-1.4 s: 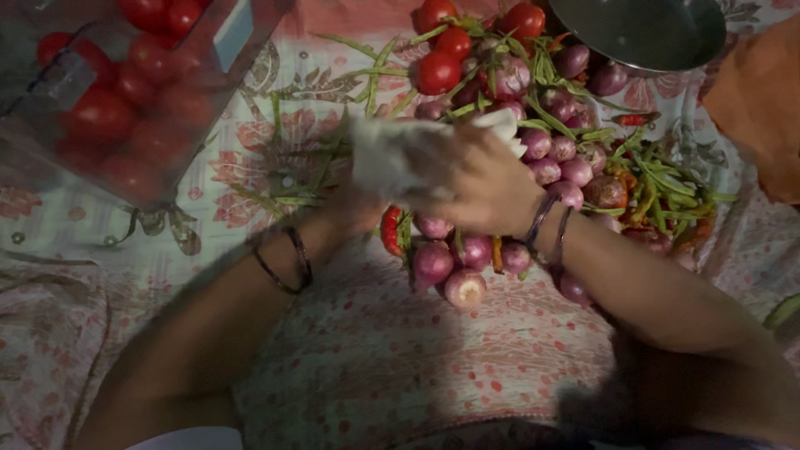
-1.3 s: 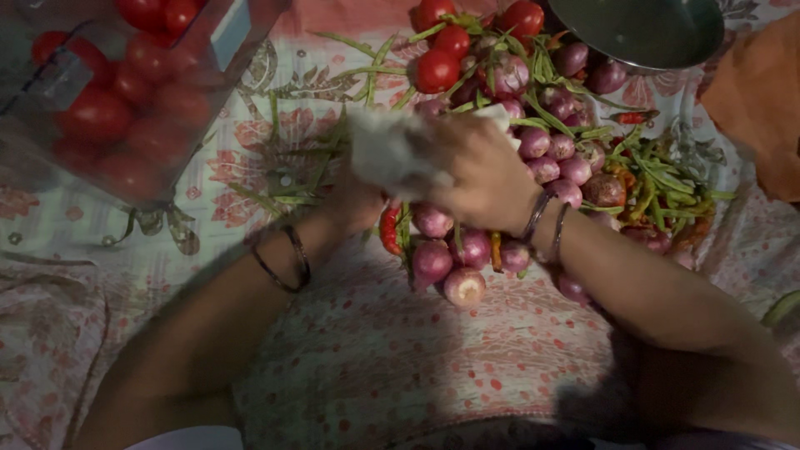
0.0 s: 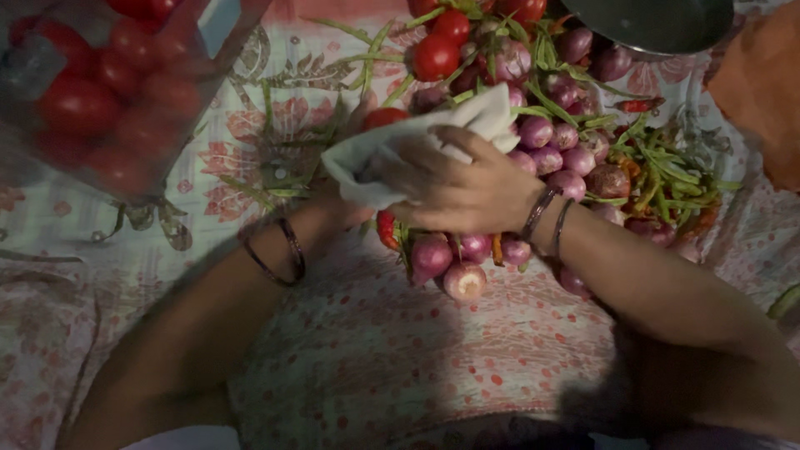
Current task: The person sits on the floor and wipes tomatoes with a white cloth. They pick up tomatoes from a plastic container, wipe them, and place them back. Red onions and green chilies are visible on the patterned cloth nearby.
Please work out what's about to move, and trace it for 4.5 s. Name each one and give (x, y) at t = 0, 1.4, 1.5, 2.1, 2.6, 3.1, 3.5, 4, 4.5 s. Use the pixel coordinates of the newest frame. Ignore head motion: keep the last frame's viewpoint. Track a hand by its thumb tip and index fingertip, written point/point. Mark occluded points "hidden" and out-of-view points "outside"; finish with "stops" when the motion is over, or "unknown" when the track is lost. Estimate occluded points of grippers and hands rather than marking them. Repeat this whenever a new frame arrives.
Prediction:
white cloth: (394, 153) (420, 86) (409, 115) (400, 125) (422, 100) (409, 95) (429, 70) (411, 116) (408, 123)
red tomato: (386, 127) (399, 149) (396, 160) (400, 162) (399, 148) (397, 133) (395, 119) hidden hidden
left hand: (373, 130)/(399, 130) (373, 107)/(421, 137) (382, 127)/(416, 144) (372, 109)/(419, 141) (362, 99)/(423, 112) (372, 92)/(416, 99) (368, 81)/(420, 88) (412, 160)/(417, 140) (414, 158)/(414, 145)
right hand: (414, 205)/(398, 198) (464, 137)/(422, 107) (437, 150)/(411, 136) (439, 149)/(430, 127) (432, 143)/(432, 122) (439, 150)/(416, 126) (461, 127)/(432, 97) (429, 172)/(410, 170) (419, 187)/(413, 182)

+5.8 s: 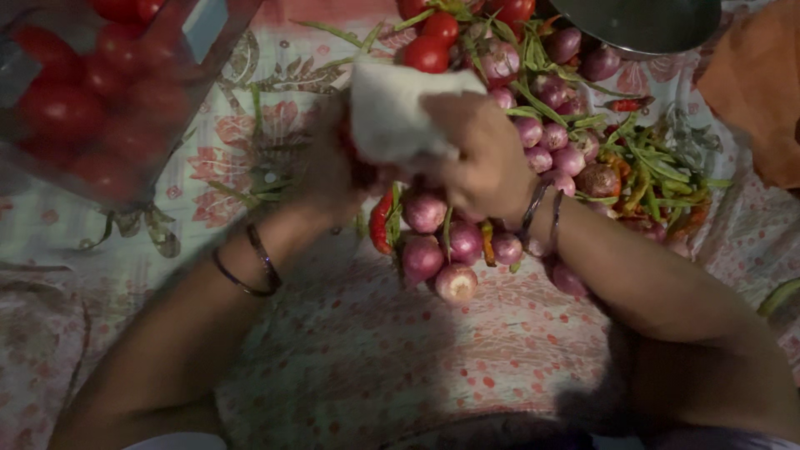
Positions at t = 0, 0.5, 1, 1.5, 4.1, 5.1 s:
white cloth: (400, 110) (422, 64) (443, 51) (421, 70) (408, 146) (410, 135)
red tomato: (369, 138) (419, 143) (422, 119) (404, 144) hidden hidden
red tomato: (425, 55) (425, 55) (425, 55) (425, 55) (425, 55) (351, 56)
left hand: (346, 88)/(394, 120) (398, 137)/(410, 117) (417, 131)/(409, 78) (416, 147)/(414, 89) (421, 8)/outside (330, 40)/(355, 50)
right hand: (414, 164)/(411, 151) (455, 131)/(420, 108) (473, 123)/(438, 79) (464, 130)/(425, 93) (422, 211)/(410, 197) (458, 152)/(423, 131)

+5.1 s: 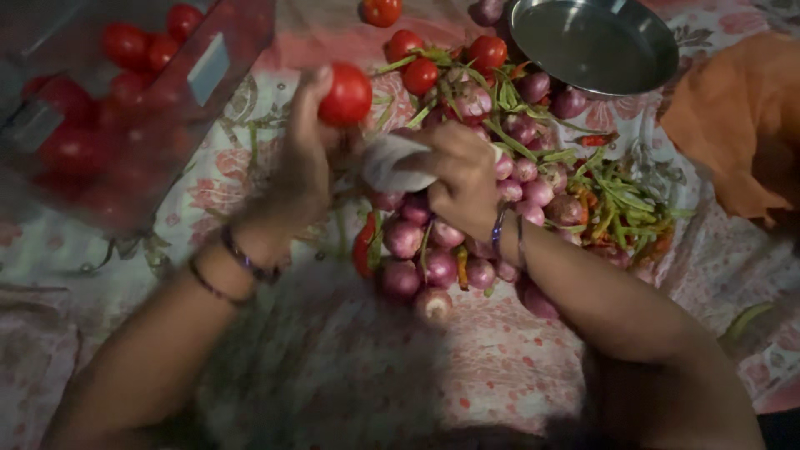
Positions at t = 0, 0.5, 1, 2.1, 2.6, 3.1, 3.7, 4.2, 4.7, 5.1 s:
white cloth: (398, 162) (366, 159) (363, 179) (384, 162) (409, 129) (383, 154) (402, 130) (394, 147) (400, 133) (380, 175)
red tomato: (342, 95) hidden hidden hidden hidden hidden hidden hidden hidden (407, 124)
left hand: (324, 81)/(347, 88) (364, 166)/(388, 185) (371, 181)/(389, 181) (364, 153)/(387, 133) (392, 128)/(420, 124) (395, 166)/(401, 118) (413, 160)/(419, 142) (384, 149)/(414, 146) (403, 154)/(412, 131) (411, 156)/(425, 145)
right hand: (442, 177)/(409, 159) (414, 203)/(385, 173) (396, 233)/(361, 214) (403, 205)/(394, 173) (415, 173)/(396, 132) (398, 185)/(379, 148) (405, 171)/(396, 125) (407, 177)/(393, 134) (404, 169)/(396, 126) (402, 199)/(378, 165)

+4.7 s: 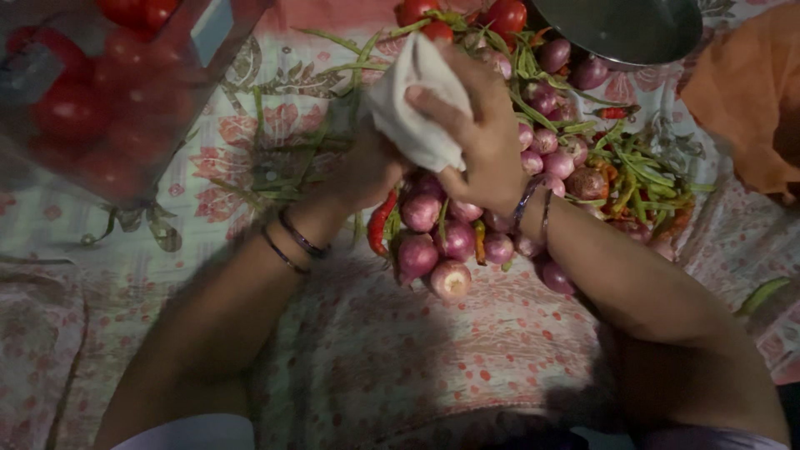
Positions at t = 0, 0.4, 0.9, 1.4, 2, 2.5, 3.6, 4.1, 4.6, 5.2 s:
white cloth: (419, 103) (395, 149) (400, 128) (402, 128) (436, 77) (444, 72) (401, 134) (403, 127) (416, 109) (446, 66)
red tomato: hidden (423, 94) hidden hidden (415, 121) (412, 119) hidden hidden hidden (418, 121)
left hand: (417, 127)/(426, 103) (427, 129)/(440, 118) (430, 159)/(436, 135) (431, 141)/(434, 118) (422, 124)/(435, 111) (422, 144)/(418, 120) (428, 155)/(435, 137) (410, 127)/(434, 128) (412, 109)/(435, 131) (414, 114)/(430, 115)
right hand: (420, 143)/(415, 94) (417, 175)/(394, 138) (408, 157)/(398, 117) (418, 160)/(400, 119) (434, 116)/(442, 71) (451, 106)/(451, 56) (417, 166)/(396, 130) (421, 153)/(404, 120) (430, 146)/(423, 102) (446, 107)/(454, 57)

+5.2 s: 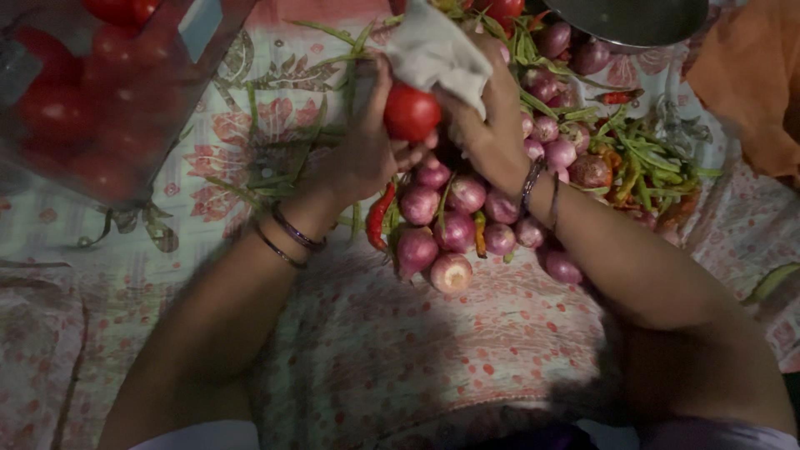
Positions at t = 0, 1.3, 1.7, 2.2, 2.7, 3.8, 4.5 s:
white cloth: (438, 53) (422, 75) (417, 76) (418, 80) (438, 62) (386, 130) (411, 89)
left hand: (406, 103)/(424, 104) (416, 122)/(422, 95) (412, 112)/(432, 104) (399, 92)/(429, 100) (403, 83)/(431, 107) (389, 82)/(405, 69) (399, 86)/(415, 78)
right hand: (438, 95)/(445, 42) (427, 117)/(429, 59) (429, 116)/(423, 71) (432, 114)/(430, 72) (442, 100)/(441, 55) (417, 166)/(401, 126) (428, 125)/(430, 78)

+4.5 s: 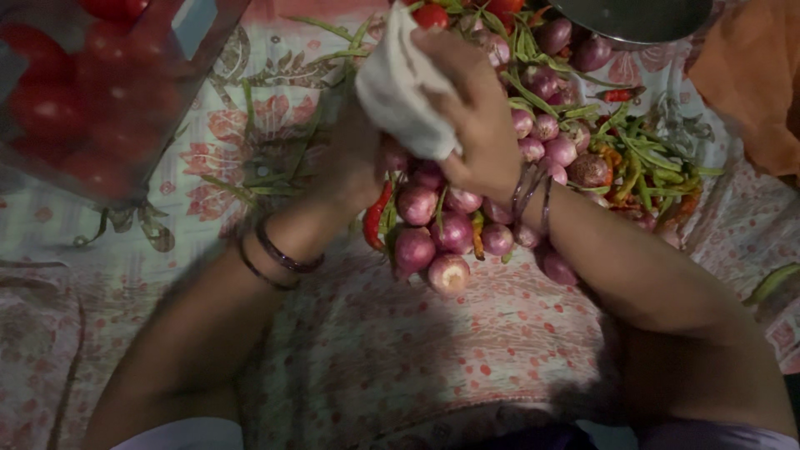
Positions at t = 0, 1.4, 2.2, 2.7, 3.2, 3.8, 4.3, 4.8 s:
white cloth: (402, 87) (417, 75) (447, 52) (442, 56) (419, 73) (459, 46) (467, 114) (470, 66)
red tomato: hidden hidden (406, 91) (418, 112) (400, 120) (416, 97) (440, 98) (392, 72)
left hand: (391, 85)/(408, 76) (438, 130)/(411, 75) (377, 67)/(420, 83) (398, 97)/(410, 69) (361, 70)/(409, 86) (447, 106)/(404, 55) (472, 141)/(432, 56) (437, 106)/(387, 27)
right hand: (421, 124)/(422, 77) (437, 117)/(438, 66) (454, 97)/(460, 27) (451, 103)/(440, 50) (434, 115)/(418, 67) (467, 89)/(450, 55) (495, 43)/(447, 61) (472, 101)/(473, 49)

